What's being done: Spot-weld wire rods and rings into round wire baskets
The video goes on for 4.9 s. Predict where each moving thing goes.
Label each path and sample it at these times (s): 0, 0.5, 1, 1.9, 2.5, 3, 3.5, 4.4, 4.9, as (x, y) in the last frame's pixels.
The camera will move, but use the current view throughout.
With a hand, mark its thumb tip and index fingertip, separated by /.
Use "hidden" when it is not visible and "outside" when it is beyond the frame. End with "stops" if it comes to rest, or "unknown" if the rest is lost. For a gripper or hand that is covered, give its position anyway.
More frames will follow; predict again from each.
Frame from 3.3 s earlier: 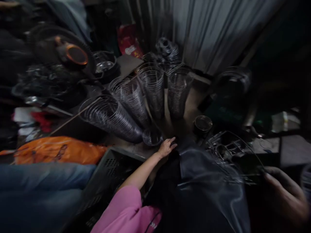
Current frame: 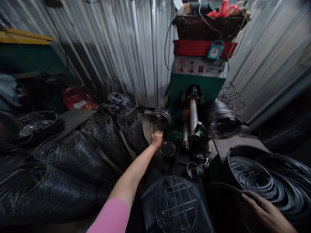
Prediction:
large wire ring: (227, 208) (234, 222) (210, 217) (176, 210) stops
small wire ring: (159, 122) (159, 124) (157, 124) (142, 207) (146, 200) (141, 200) (144, 200) (149, 198) (149, 197)
left hand: (163, 136)/(164, 133) (162, 137)/(164, 135) (165, 132)/(165, 131) (158, 187)/(160, 190) (162, 202)/(162, 186) (158, 223)/(161, 186) unknown
right hand: (243, 196)/(238, 194) (240, 208)/(236, 204) unknown

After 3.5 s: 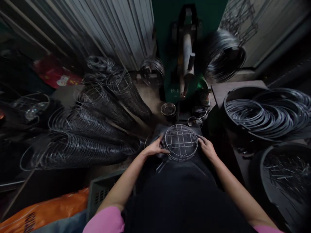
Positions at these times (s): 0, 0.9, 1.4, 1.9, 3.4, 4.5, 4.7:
small wire ring: (153, 140) (157, 138) (157, 138) (169, 127) (180, 139) (180, 142) (181, 142)
right hand: (196, 138)/(194, 135) (195, 138)/(193, 133) (194, 138)/(193, 133) (197, 126)/(191, 125) (194, 127)/(191, 123) (193, 133)/(191, 129) (193, 133)/(191, 129)

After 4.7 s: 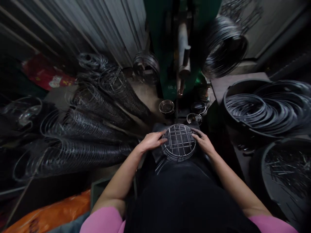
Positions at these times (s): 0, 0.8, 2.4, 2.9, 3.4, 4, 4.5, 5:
round wire grid basket: (179, 141) (176, 144) (175, 149) (175, 150) (171, 151) (173, 150) (171, 122) (175, 111)
large wire ring: (179, 144) (179, 144) (177, 150) (176, 150) (173, 151) (174, 149) hidden hidden
small wire ring: (179, 143) (178, 144) (177, 150) (176, 150) (172, 151) (173, 150) hidden hidden
handful of short wire rods: hidden (288, 174) hidden (269, 160) (270, 168) (211, 137) (224, 125) (214, 123)
left hand: (166, 139)/(167, 131) (182, 128)/(180, 127) (177, 134)/(176, 130) (175, 134)/(175, 129) (170, 139)/(169, 129) (167, 141)/(167, 131) (168, 126)/(162, 112) (172, 120)/(165, 105)
right hand: (191, 133)/(189, 128) (282, 174)/(293, 171) unknown

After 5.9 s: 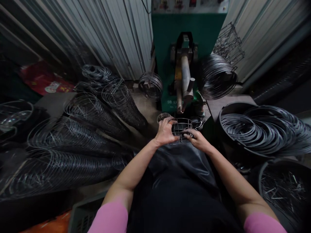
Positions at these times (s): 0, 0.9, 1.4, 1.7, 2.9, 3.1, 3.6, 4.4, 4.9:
round wire grid basket: (180, 131) (179, 122) (179, 119) (181, 119) (176, 126) (179, 128) (176, 130) (184, 133) (178, 136)
handful of short wire rods: (188, 135) (187, 124) (186, 120) (190, 119) (211, 145) (212, 145) (206, 154) (192, 139) hidden
left hand: (179, 138)/(178, 123) (178, 126)/(177, 113) (181, 120)/(177, 109) (181, 120)/(178, 108) (172, 135)/(163, 116) (175, 139)/(169, 119) (175, 140)/(168, 124) (181, 140)/(180, 126) (178, 145)/(178, 134)
right hand: (184, 135)/(180, 134) (184, 125)/(178, 123) (184, 119)/(180, 117) (185, 118)/(184, 117) (205, 142)/(206, 140) (211, 139)/(211, 138) (201, 149)/(201, 147) (189, 139)/(182, 136) (183, 147)/(178, 142)

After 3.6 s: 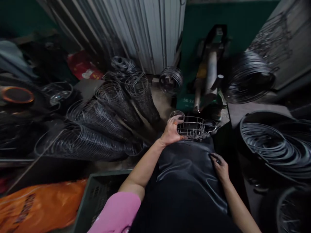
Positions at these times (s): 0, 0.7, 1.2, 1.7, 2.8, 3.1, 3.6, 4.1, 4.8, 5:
round wire grid basket: (190, 129) (198, 134) (192, 135) (202, 133) (195, 124) (194, 124) (195, 124) (196, 120) (194, 116) (193, 115)
handful of short wire rods: (218, 161) (206, 141) hidden hidden (205, 126) (205, 126) (204, 126) (213, 135) (225, 149) (221, 149)
left hand: (187, 138)/(184, 121) (193, 140)/(195, 125) (190, 144)/(192, 133) (197, 139)/(197, 125) (193, 128)/(196, 114) (193, 129)/(195, 115) (195, 125)/(196, 112) (195, 120)/(195, 108) unknown
right hand: (213, 154)/(213, 153) (203, 140)/(196, 136) (195, 147)/(190, 141) (204, 143)/(199, 137) (199, 125)/(196, 123) (198, 126)/(195, 125) (199, 122)/(196, 121) (210, 132)/(208, 130) (226, 144)/(226, 144) (218, 146)/(218, 144)

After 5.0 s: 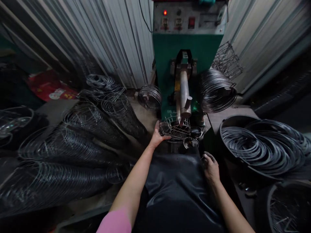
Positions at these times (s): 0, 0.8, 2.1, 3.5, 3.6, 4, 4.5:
round wire grid basket: (175, 129) (178, 147) (176, 137) (180, 138) (180, 138) (176, 139) (179, 144)
handful of short wire rods: (207, 160) (187, 147) (185, 138) (204, 167) (209, 168) (200, 170) (188, 145)
left hand: (170, 137)/(159, 122) (176, 156)/(177, 138) (176, 138)/(176, 126) (179, 138)/(177, 126) (178, 140)/(175, 125) (170, 145)/(161, 130) (178, 154)/(175, 132)
right hand: (204, 157)/(203, 155) (184, 151)/(182, 147) (183, 140)/(177, 137) (202, 160)/(202, 159) (201, 163)/(200, 161) (196, 168)/(192, 166) (184, 150)/(186, 146)

